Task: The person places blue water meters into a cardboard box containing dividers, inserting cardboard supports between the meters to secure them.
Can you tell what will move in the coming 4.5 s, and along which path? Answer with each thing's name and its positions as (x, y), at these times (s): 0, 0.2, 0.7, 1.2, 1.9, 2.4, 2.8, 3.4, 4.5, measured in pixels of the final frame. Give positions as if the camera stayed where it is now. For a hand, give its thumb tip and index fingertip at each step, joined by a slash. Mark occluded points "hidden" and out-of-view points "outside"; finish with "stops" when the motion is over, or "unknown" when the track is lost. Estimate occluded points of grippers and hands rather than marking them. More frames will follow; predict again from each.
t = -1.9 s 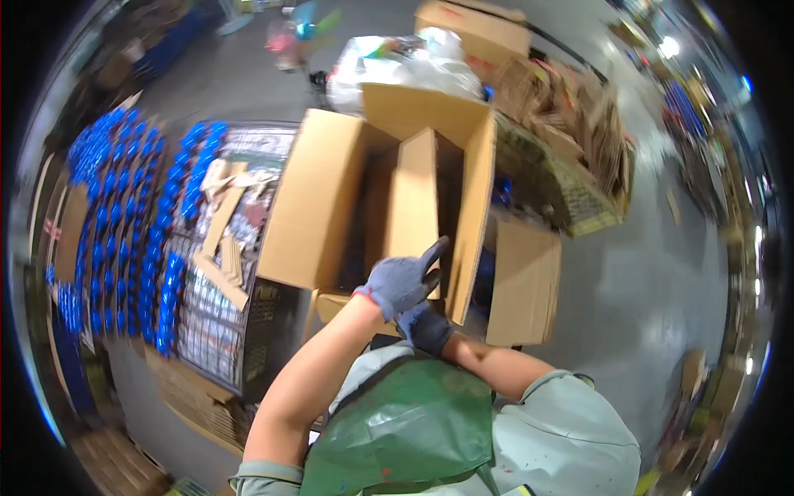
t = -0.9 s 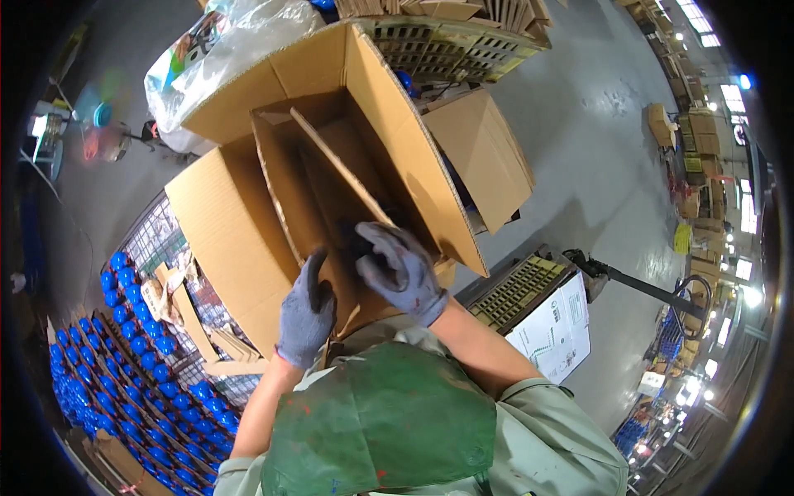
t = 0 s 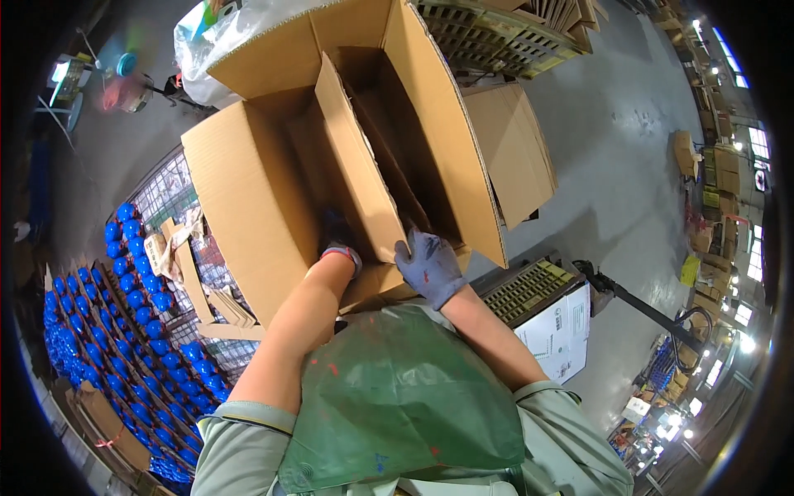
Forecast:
large cardboard divider: (357, 161) (357, 157) (311, 177) (280, 147) (280, 147) (280, 147) (306, 178) (346, 171) (242, 172)
large cardboard divider: (385, 161) (386, 164) (362, 150) (362, 150) (362, 150) (362, 150) (362, 150) (370, 176) (302, 163)
small bunch of cardboard supports: (228, 306) (228, 306) (228, 306) (228, 306) (196, 293) (304, 214) (399, 243) (346, 247) (359, 253)
left hand: (352, 249)/(347, 247) (351, 257)/(346, 253) (357, 271)/(351, 264) (250, 309)/(236, 305) (208, 309)/(201, 305) (262, 257)/(253, 203) (319, 196)/(325, 182) (356, 182)/(360, 179) (362, 189)/(366, 183)
right hand: (396, 245)/(410, 245) (396, 248)/(410, 246) (350, 262)/(369, 253) (265, 235)/(239, 208) (269, 234)/(251, 207) (312, 250)/(306, 231) (418, 235)/(396, 216) (338, 246)/(325, 242) (356, 240)/(340, 230)

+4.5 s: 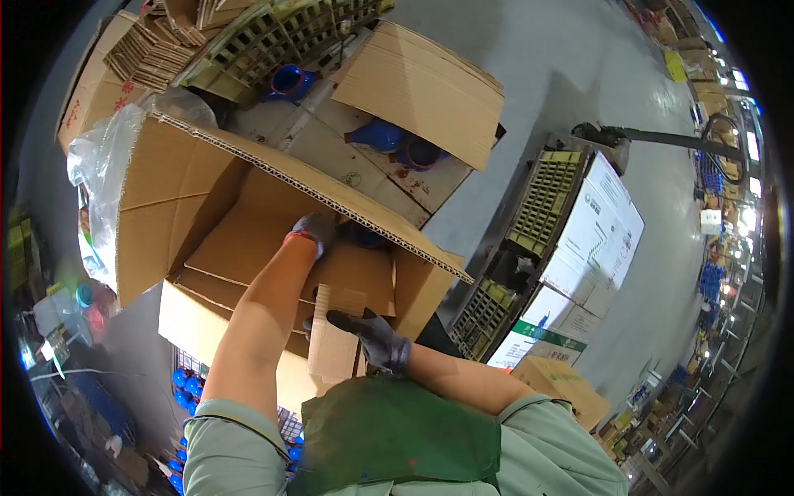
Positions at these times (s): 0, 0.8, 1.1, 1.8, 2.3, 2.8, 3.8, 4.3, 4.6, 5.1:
large cardboard divider: (230, 293) (196, 302) (196, 302) (196, 302) (207, 253) (297, 192) (233, 308) (233, 308) (198, 242) (302, 174)
large cardboard divider: (267, 248) (237, 274) (237, 274) (237, 274) (237, 274) (297, 189) (244, 282) (244, 282) (244, 282) (308, 161)
small bunch of cardboard supports: (337, 335) (270, 416) (310, 394) (306, 395) stops
blue water meter: (308, 438) (308, 438) (308, 438) (268, 408) (187, 363) (264, 270) hidden hidden hidden hidden
blue water meter: (309, 446) (309, 446) (309, 446) (309, 446) (309, 446) (309, 446) (299, 441) (239, 450) (216, 351) (257, 254)
left hand: (330, 229)/(330, 220) (277, 411)/(255, 406) (305, 394)/(300, 396) (277, 423)/(277, 413) (360, 370)/(357, 347) (360, 274)/(357, 265) (311, 429)/(314, 422) (295, 435)/(301, 427) (368, 329)/(359, 311) (359, 249)/(354, 239)
right hand: (333, 317)/(319, 310) (242, 368)/(207, 354) (249, 335)/(213, 330) (247, 334)/(217, 325) (207, 273)/(196, 295) (294, 261)/(268, 254) (260, 307)/(226, 298) (258, 411)/(224, 375) (233, 244)/(214, 273) (290, 246)/(272, 232)

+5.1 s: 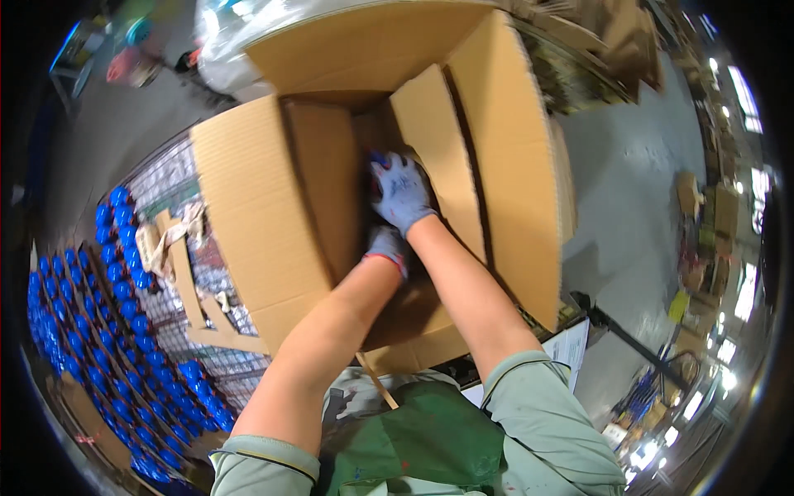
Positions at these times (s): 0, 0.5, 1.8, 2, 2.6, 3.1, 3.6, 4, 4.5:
large cardboard divider: (437, 155) (373, 187) stops
large cardboard divider: (464, 155) (351, 213) (442, 158) (404, 155) (393, 164) (409, 187) stops
clear plastic bag: (248, 37) (248, 37) (248, 37) (248, 37) (248, 37) (248, 37) outside (338, 24) (326, 35)
blue water meter: (191, 372) (191, 372) (509, 222) (496, 181) (443, 183) hidden hidden hidden hidden
left hand: (418, 246)/(415, 235) (237, 352)/(244, 347) (472, 294)/(479, 281) (468, 233)/(472, 222) (437, 271)/(443, 248) (369, 307)/(383, 274) outside (314, 63)/(320, 46) (324, 59)/(328, 52)
right hand: (377, 191)/(376, 166) (319, 251)/(307, 210) (588, 202)/(497, 141) (520, 189)/(537, 127) (423, 187)/(426, 170) (422, 182)/(430, 163) (426, 307)/(440, 291) (428, 305)/(443, 292) (423, 295)/(436, 281)

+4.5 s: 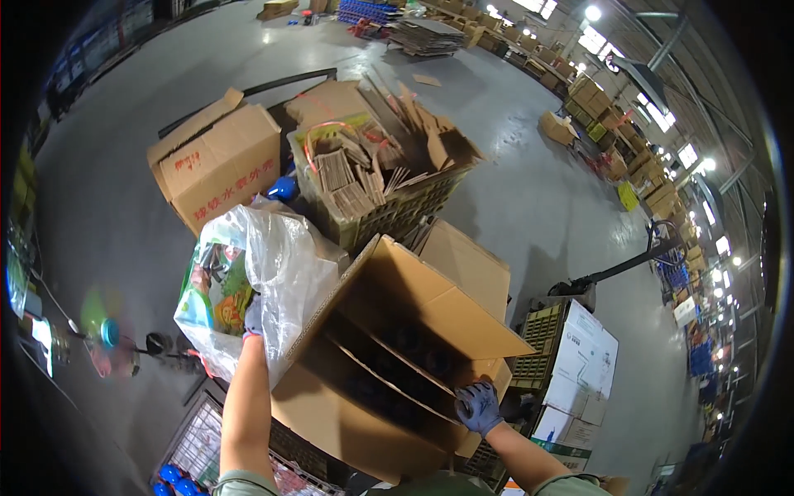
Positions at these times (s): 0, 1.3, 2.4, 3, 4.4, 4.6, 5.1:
large cardboard divider: (385, 382) (385, 382) (385, 382) (385, 382) (385, 382) (385, 382) (344, 384)
thick stack of cardboard supports: hidden hidden hidden hidden (405, 485) (359, 454) (405, 426)
clear plastic bag: (254, 285) (256, 268) (256, 266) (256, 266) (272, 291) stops
left hand: (271, 309)/(269, 301) (261, 303)/(256, 290) (280, 307)/(278, 299) (288, 287)/(284, 280) (479, 466)/(446, 442) (433, 458)/(401, 444) (359, 376)/(349, 374)
right hand: (457, 403)/(457, 390) (452, 409)/(448, 397) (451, 409)/(447, 393) (449, 407)/(444, 393) (461, 448)/(435, 455) (446, 429)/(418, 416) (472, 381)/(449, 371)

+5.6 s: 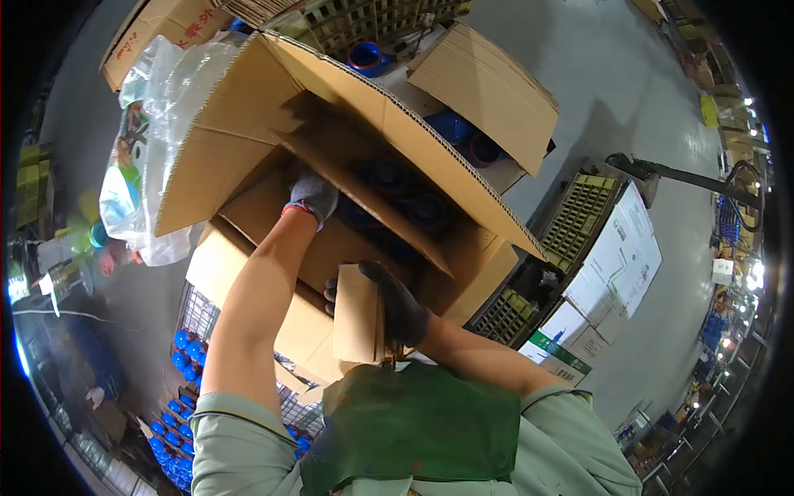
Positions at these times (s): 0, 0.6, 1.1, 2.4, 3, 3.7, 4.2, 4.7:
large cardboard divider: (292, 236) (312, 259) (289, 183) (289, 183) (257, 169) (364, 153) (303, 214) (303, 214)
large cardboard divider: (366, 198) (367, 224) (329, 151) (329, 151) (329, 151) (384, 139) (366, 115) (366, 115)
thick stack of cardboard supports: (360, 314) (366, 314) (395, 273) (307, 357) stops
blue water meter: hidden hidden hidden (262, 380) (280, 207) (322, 182) hidden hidden
left hand: (340, 181)/(341, 171) (372, 150)/(371, 142) (362, 217)/(352, 168) (263, 390)/(267, 385) (356, 317)/(349, 292) (391, 246)/(388, 235) (381, 314)/(369, 294) (379, 421)/(375, 414)
right hand: (375, 263)/(346, 272) (386, 260)/(367, 245) (397, 271)/(387, 235) (293, 263)/(258, 241) (284, 170)/(264, 179) (328, 198)/(316, 192) (316, 163)/(314, 156) (339, 243)/(324, 203)

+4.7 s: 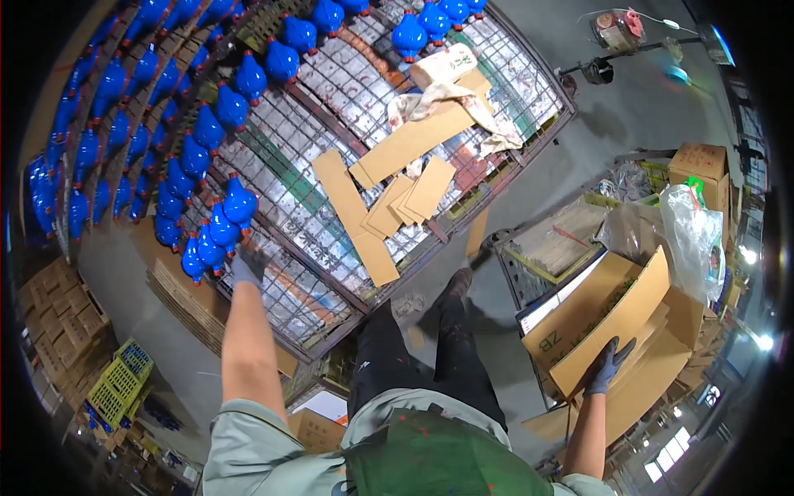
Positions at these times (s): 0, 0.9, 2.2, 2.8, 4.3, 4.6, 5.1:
large cardboard divider: (648, 353) (648, 353) (628, 362) (646, 376) stops
blue water meter: (239, 203) (654, 376) hidden hidden hidden hidden hidden
blue water meter: (223, 227) (223, 227) (223, 227) (223, 227) (575, 423) (589, 453) (565, 474)
blue water meter: (210, 247) (210, 247) (210, 247) (210, 247) (481, 302) (430, 229) hidden
left hand: (260, 249)/(268, 241) (601, 423)/(600, 411) (585, 410)/(599, 401) (394, 277)/(376, 261) (461, 290)/(469, 271) (439, 241)/(419, 215) (650, 342)/(664, 339)
right hand: (621, 350)/(643, 346) (664, 394)/(667, 348) (628, 317)/(634, 310) (627, 380)/(636, 370) (623, 408)/(597, 394) (624, 451)/(623, 428) (630, 482)/(642, 454)

